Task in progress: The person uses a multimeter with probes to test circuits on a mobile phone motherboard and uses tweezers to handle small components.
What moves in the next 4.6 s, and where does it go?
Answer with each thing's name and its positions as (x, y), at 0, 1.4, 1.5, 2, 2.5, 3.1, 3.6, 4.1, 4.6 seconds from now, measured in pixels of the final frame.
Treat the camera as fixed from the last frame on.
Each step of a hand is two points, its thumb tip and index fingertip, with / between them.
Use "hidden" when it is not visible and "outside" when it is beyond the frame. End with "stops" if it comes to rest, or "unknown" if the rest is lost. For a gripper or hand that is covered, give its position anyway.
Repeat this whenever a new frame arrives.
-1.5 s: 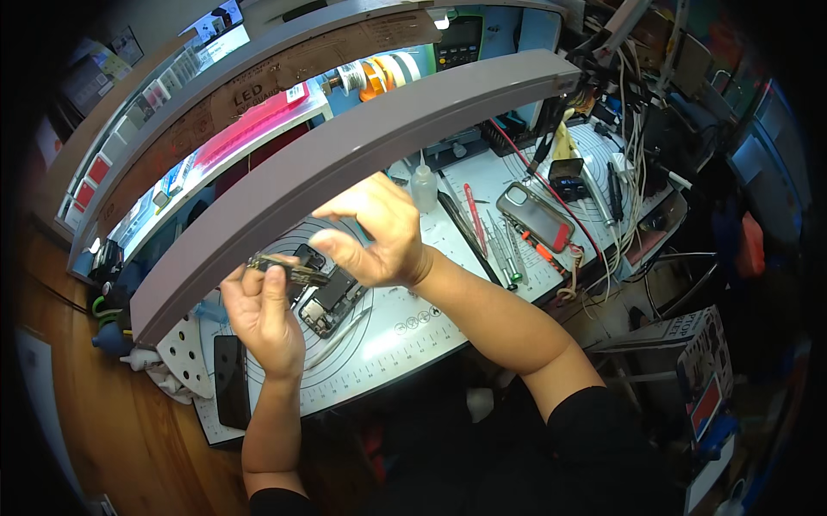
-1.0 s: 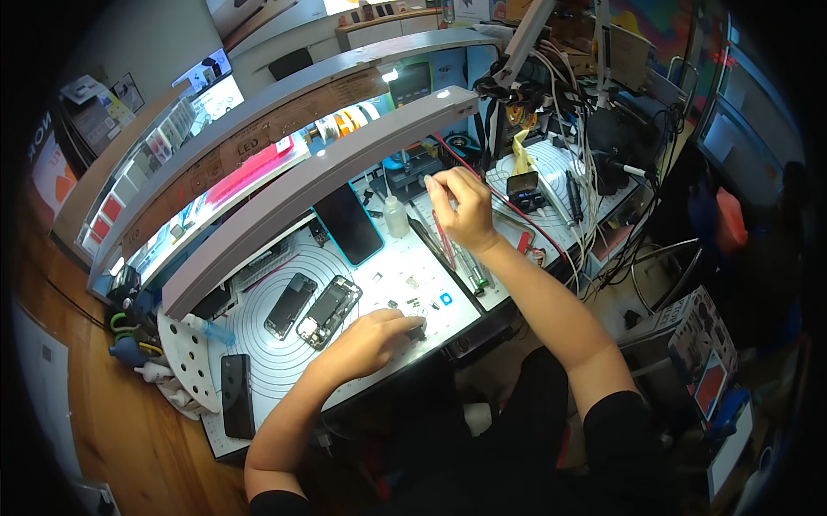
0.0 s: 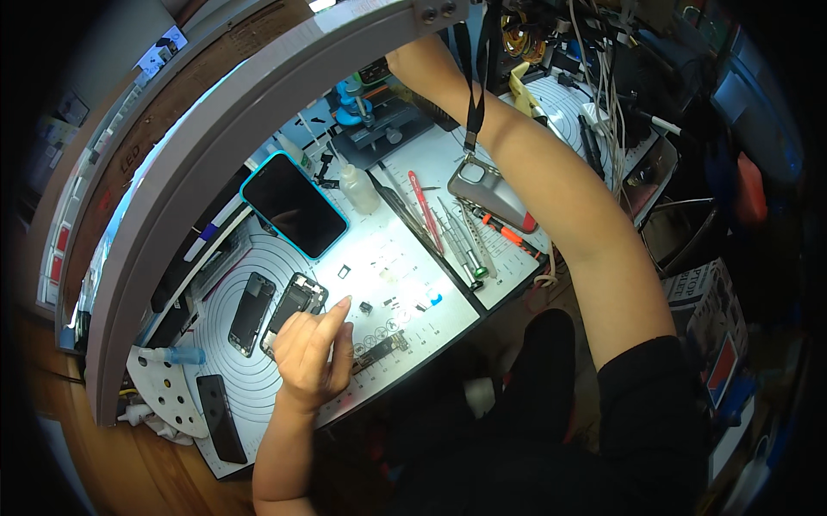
gray multimeter probe with red tip and red lead: hidden hidden hidden hidden hidden hidden (512, 438) (443, 375) (434, 359)
gray multimeter probe with black lead: hidden hidden hidden hidden hidden hidden (483, 433) (283, 307) (289, 317)
left hand: (339, 322)/(343, 297) (359, 309)/(373, 297) (456, 340)/(473, 324) (542, 332)/(545, 314) (576, 397)/(591, 380) (544, 446)/(556, 421) (434, 440)/(455, 427) (318, 328)/(306, 308) (326, 333)/(313, 316)
right hand: (374, 43)/(385, 47) (560, 197)/(570, 192) (550, 206)/(560, 210) (617, 160)/(592, 148) (484, 413)/(466, 397) (486, 443)/(480, 431) (475, 445)/(475, 436) (403, 390)/(388, 382) (394, 368)/(381, 358)

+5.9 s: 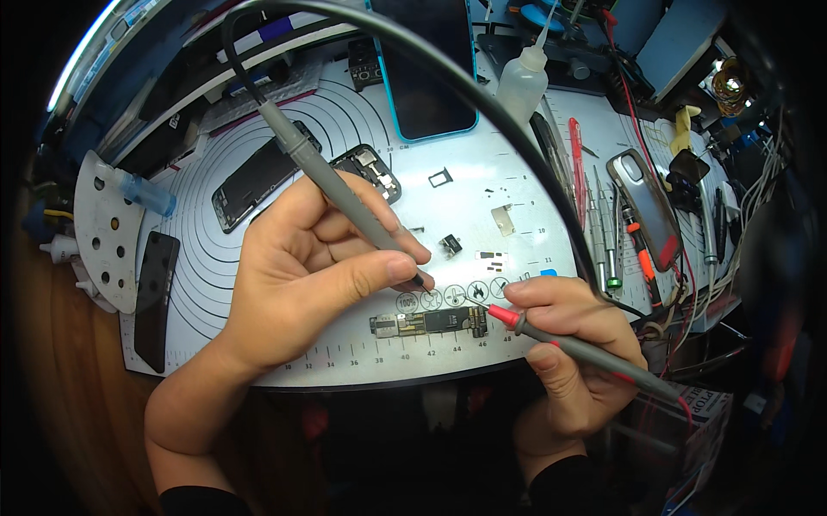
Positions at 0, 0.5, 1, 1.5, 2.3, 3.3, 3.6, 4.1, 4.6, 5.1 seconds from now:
gray multimeter probe with red tip and red lead: (588, 353) (565, 338) (539, 352) (535, 351) (517, 350) (515, 348) (515, 332) (533, 300) (539, 305) (536, 308)
gray multimeter probe with black lead: (341, 193) (354, 184) (380, 191) (382, 193) (362, 240) (363, 232) (364, 224) (388, 198) (384, 191) (385, 191)
left hand: (394, 257)/(378, 209) (400, 264)/(383, 214) (418, 287)/(402, 239) (421, 289)/(405, 240) (399, 297)/(386, 268) (405, 294)/(391, 271) (409, 286)/(396, 257) (421, 268)/(409, 228) (419, 259)/(408, 216) (419, 260)/(408, 217)
right hand: (525, 346)/(543, 314) (482, 342)/(503, 313) (448, 356)/(480, 325) (442, 353)/(474, 326) (447, 343)/(457, 320) (444, 342)/(454, 319) (450, 332)/(457, 315) (463, 309)/(469, 298) (469, 310)/(476, 298) (461, 313)/(467, 302)

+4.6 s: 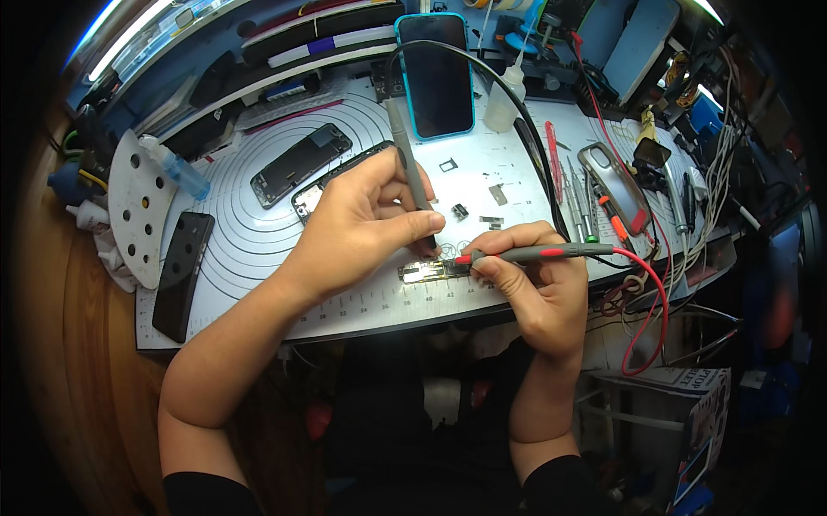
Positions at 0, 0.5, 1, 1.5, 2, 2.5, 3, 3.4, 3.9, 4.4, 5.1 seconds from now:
phone motherboard: (437, 270) (437, 270) (437, 270) (437, 270) (437, 270) (437, 270) (437, 270) (437, 270) (442, 269) (509, 276) (457, 271)
gray multimeter probe with red tip and red lead: (532, 253) (530, 256) (523, 259) (518, 263) (519, 263) (527, 262) (529, 262) (540, 261) (507, 289) (577, 271) (525, 284)
gray multimeter probe with black lead: (410, 170) (411, 169) (404, 173) (402, 174) (403, 175) (410, 171) (413, 172) (411, 171) (387, 152) (396, 157) (408, 178)
left hand: (437, 221)/(427, 191) (437, 221)/(427, 190) (430, 224)/(421, 196) (430, 226)/(417, 201) (431, 229)/(425, 203) (440, 226)/(430, 196) (441, 227)/(431, 195) (438, 227)/(427, 194) (420, 201)/(406, 175) (421, 206)/(415, 179) (442, 240)/(429, 207)
right hand: (478, 261)/(482, 251) (471, 264)/(476, 254) (468, 264)/(470, 260) (465, 274)/(468, 263) (467, 272)/(469, 263) (473, 267)/(474, 258) (472, 266)/(476, 256) (481, 263)/(485, 247) (475, 287)/(479, 254) (515, 264)/(549, 226) (451, 266)/(509, 220)

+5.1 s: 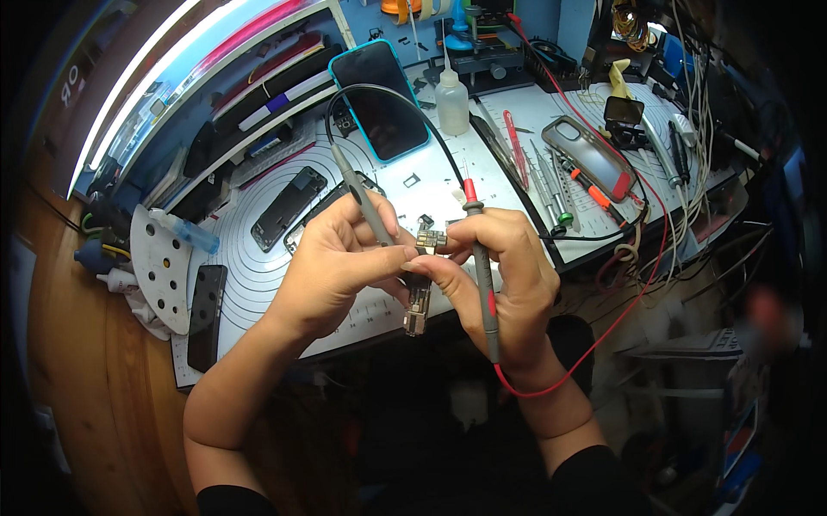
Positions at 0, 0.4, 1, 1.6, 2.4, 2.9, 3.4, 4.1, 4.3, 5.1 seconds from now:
phone motherboard: (421, 277) (427, 223) (419, 294) stops
gray multimeter probe with red tip and red lead: (485, 277) (481, 284) (483, 302) (517, 253) (526, 257) (535, 274) (510, 268) (516, 273) stops
gray multimeter probe with black lead: (364, 204) (347, 183) (347, 195) (343, 203) (353, 205) (350, 212) stops
left hand: (405, 252)/(391, 224) (397, 207)/(382, 191) (381, 245)/(376, 217) (378, 250)/(371, 230) (389, 262)/(379, 238) (388, 268)/(375, 245) stops
right hand: (414, 274)/(451, 221) (440, 262)/(458, 227) (455, 300)/(449, 276) (486, 262)/(479, 223) (492, 266)/(491, 233) (491, 288)/(487, 255) (454, 291)/(458, 264) (453, 299)/(471, 284) (453, 296)/(472, 284) (451, 292)/(470, 281)

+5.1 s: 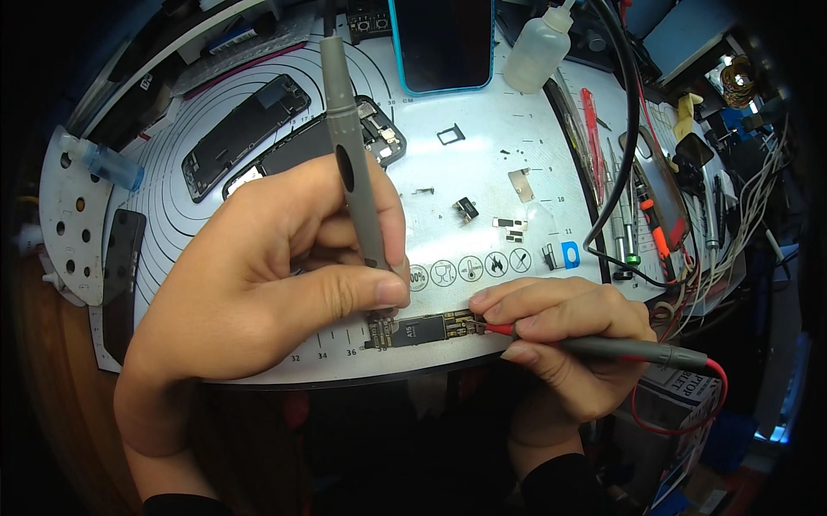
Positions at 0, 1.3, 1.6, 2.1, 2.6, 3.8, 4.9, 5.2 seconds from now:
gray multimeter probe with red tip and red lead: (598, 348) (594, 348) (591, 351) (591, 354) (586, 363) (572, 358) stops
gray multimeter probe with black lead: (353, 170) (356, 169) (359, 169) (358, 169) (360, 171) (349, 188) (353, 185) (355, 184)
left hand: (409, 290)/(385, 246) (413, 292)/(388, 247) (415, 293)/(390, 247) (415, 293)/(390, 248) (407, 293)/(387, 247) (390, 288)/(384, 257) stops
right hand: (500, 349)/(523, 329) (492, 350)/(513, 326) (487, 357)/(512, 329) (484, 364)/(509, 334) (471, 373)/(504, 339) (473, 353)/(489, 338) (474, 356)/(492, 338) (469, 366)/(491, 341)

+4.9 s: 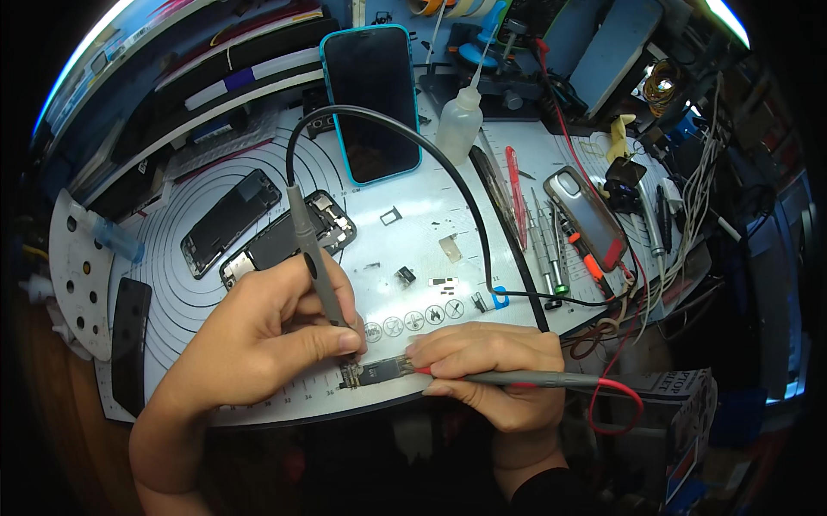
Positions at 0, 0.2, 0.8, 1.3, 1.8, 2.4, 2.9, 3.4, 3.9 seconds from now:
left hand: (357, 340)/(338, 313) (355, 339)/(352, 317) (363, 339)/(348, 313) (364, 338)/(351, 311) (357, 341)/(350, 316) (357, 340)/(351, 318) (360, 340)/(354, 318) (356, 340)/(353, 317) (361, 337)/(345, 308)

